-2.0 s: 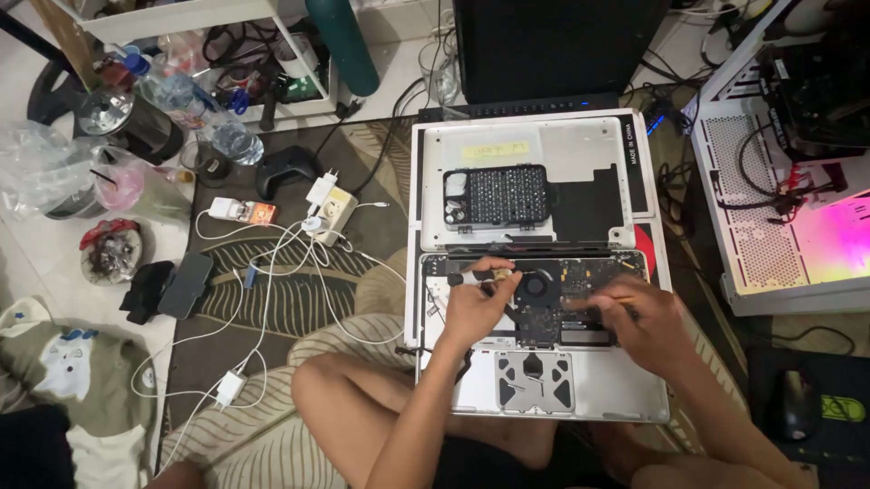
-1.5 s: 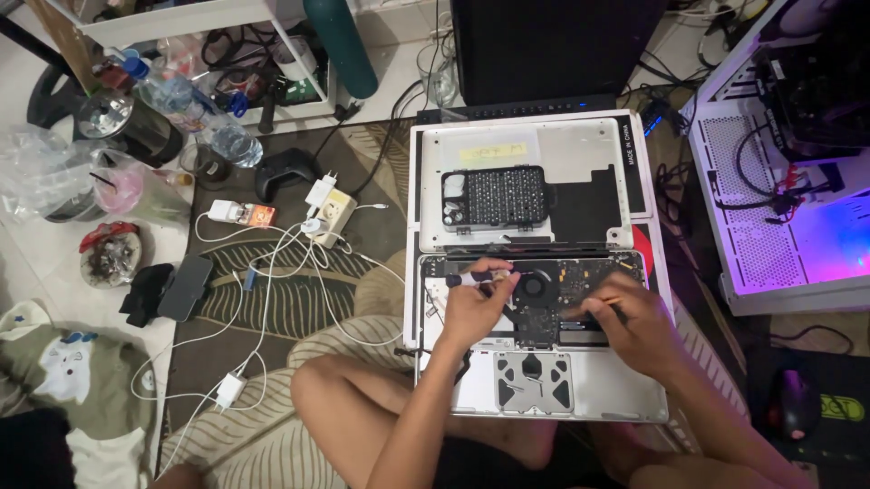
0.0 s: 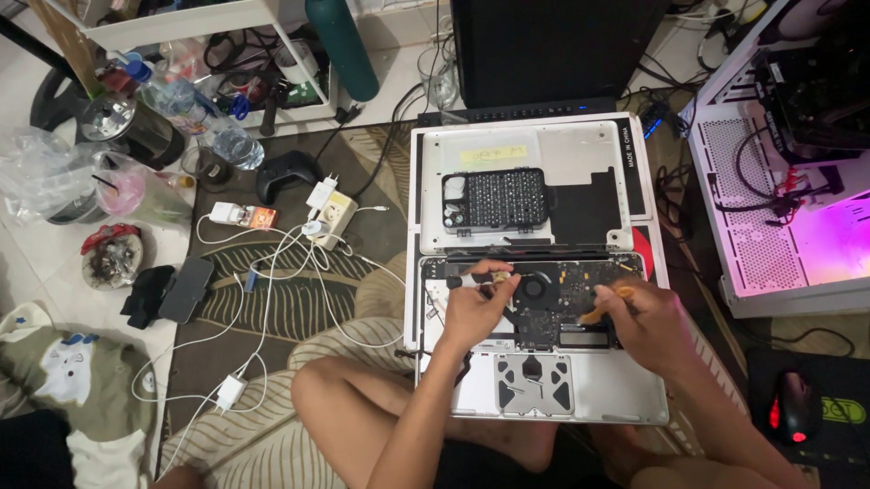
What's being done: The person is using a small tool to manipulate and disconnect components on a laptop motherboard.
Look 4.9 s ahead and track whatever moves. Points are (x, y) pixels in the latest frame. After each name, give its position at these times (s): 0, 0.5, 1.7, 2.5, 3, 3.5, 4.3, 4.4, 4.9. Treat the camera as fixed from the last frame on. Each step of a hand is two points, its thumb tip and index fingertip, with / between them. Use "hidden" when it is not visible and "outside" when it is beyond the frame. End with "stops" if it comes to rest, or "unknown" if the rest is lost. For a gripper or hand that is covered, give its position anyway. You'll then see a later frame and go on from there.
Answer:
small orange-handled brush: (604, 306) (612, 303) (637, 289) (656, 301) (656, 305) (625, 313) (600, 282) (598, 301) (578, 307)
right hand: (600, 290)/(599, 308) (607, 282)/(607, 302) (640, 269)/(630, 293) (652, 270)/(654, 309) (648, 275)/(655, 308) (613, 287)/(622, 318) (612, 275)/(603, 291) (601, 288)/(598, 306) (579, 306)/(578, 318)

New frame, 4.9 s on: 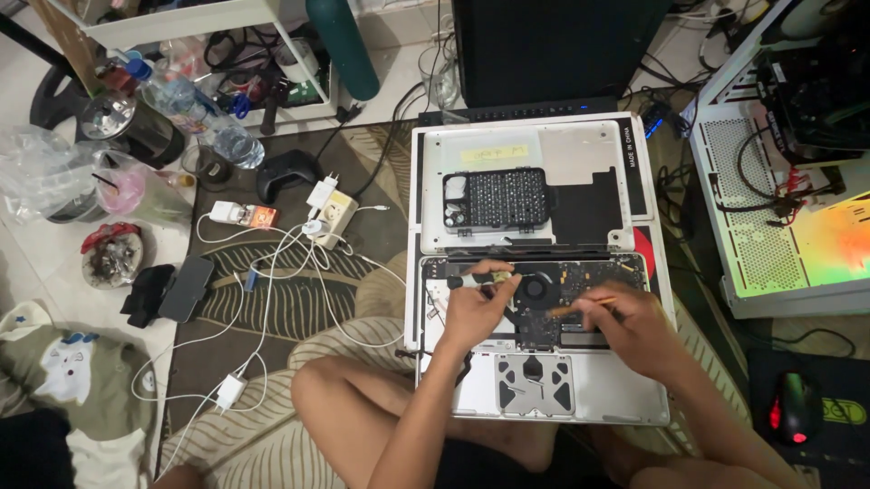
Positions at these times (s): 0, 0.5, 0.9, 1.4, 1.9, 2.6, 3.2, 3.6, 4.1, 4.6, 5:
small orange-handled brush: (578, 307) (573, 307) (568, 321) (558, 327) (551, 324) (546, 309) (547, 311) (555, 332) (555, 328) (561, 324) (565, 305)
right hand: (579, 306)/(579, 318) (579, 307)/(575, 320) (571, 316)/(569, 330) (558, 325)/(557, 340) (556, 327)/(546, 330) (555, 322)/(541, 318) (555, 321)/(543, 318) (556, 326)/(558, 348) (561, 323)/(557, 339) (564, 320)/(562, 334) (568, 306)/(562, 317)

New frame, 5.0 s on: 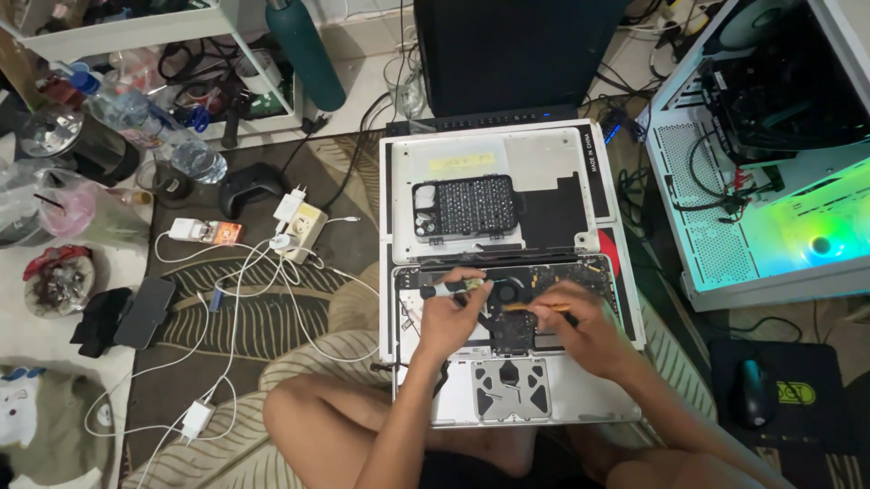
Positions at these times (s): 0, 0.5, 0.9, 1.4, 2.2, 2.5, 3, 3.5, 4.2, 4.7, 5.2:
small orange-handled brush: (534, 307) (534, 311) (543, 318) (545, 298) (554, 298) (559, 315) (549, 310) (555, 309) (558, 305) stops
right hand: (537, 308)/(533, 319) (538, 307)/(533, 319) (542, 312)/(538, 330) (549, 300)/(543, 303) (554, 299)/(555, 308) (548, 307)/(551, 322) (549, 308)/(550, 319) (550, 303)/(555, 316) (548, 302)/(553, 317) (557, 299)/(562, 315) (558, 292)/(558, 308)

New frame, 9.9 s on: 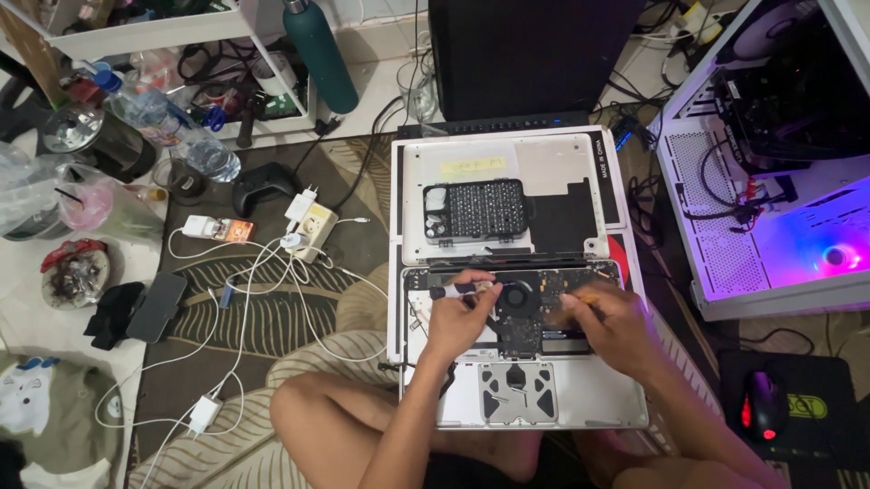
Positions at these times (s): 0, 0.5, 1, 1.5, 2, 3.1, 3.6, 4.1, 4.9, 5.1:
small orange-handled brush: (570, 310) (572, 310) (571, 309) (573, 313) (570, 310) (559, 303) (556, 298) (557, 305) (543, 317) (540, 321)
right hand: (559, 301)/(563, 314) (564, 296)/(565, 311) (556, 297)/(566, 309) (562, 297)/(566, 312) (564, 295)/(564, 314) (559, 302)/(558, 311) (558, 303)/(558, 309) (559, 301)/(559, 310) (547, 321)/(541, 325) (544, 323)/(538, 323)

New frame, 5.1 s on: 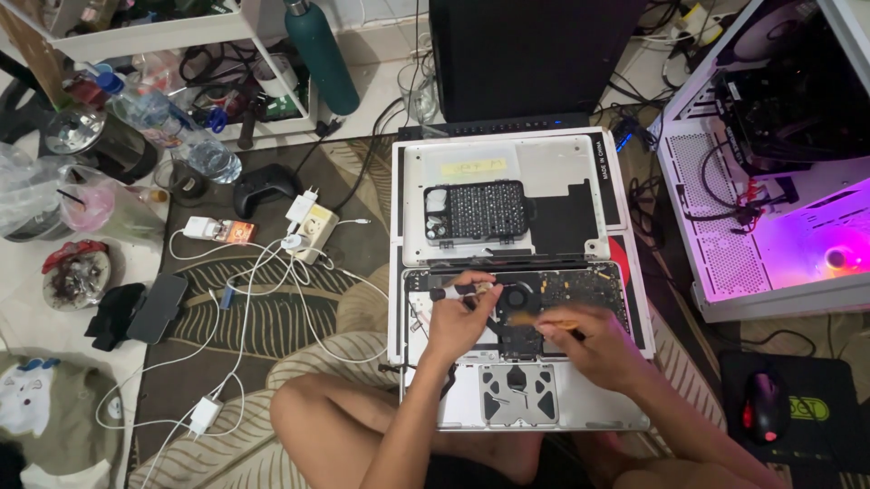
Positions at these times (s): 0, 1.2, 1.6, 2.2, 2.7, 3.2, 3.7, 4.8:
small orange-handled brush: (541, 322) (535, 346) (534, 323) (539, 344) (546, 329) (548, 320) (545, 332) (546, 323)
right hand: (545, 324)/(539, 324) (539, 343)/(535, 353) (538, 334)/(530, 335) (536, 337)/(535, 353) (543, 326)/(546, 339) (548, 317)/(547, 329) stops

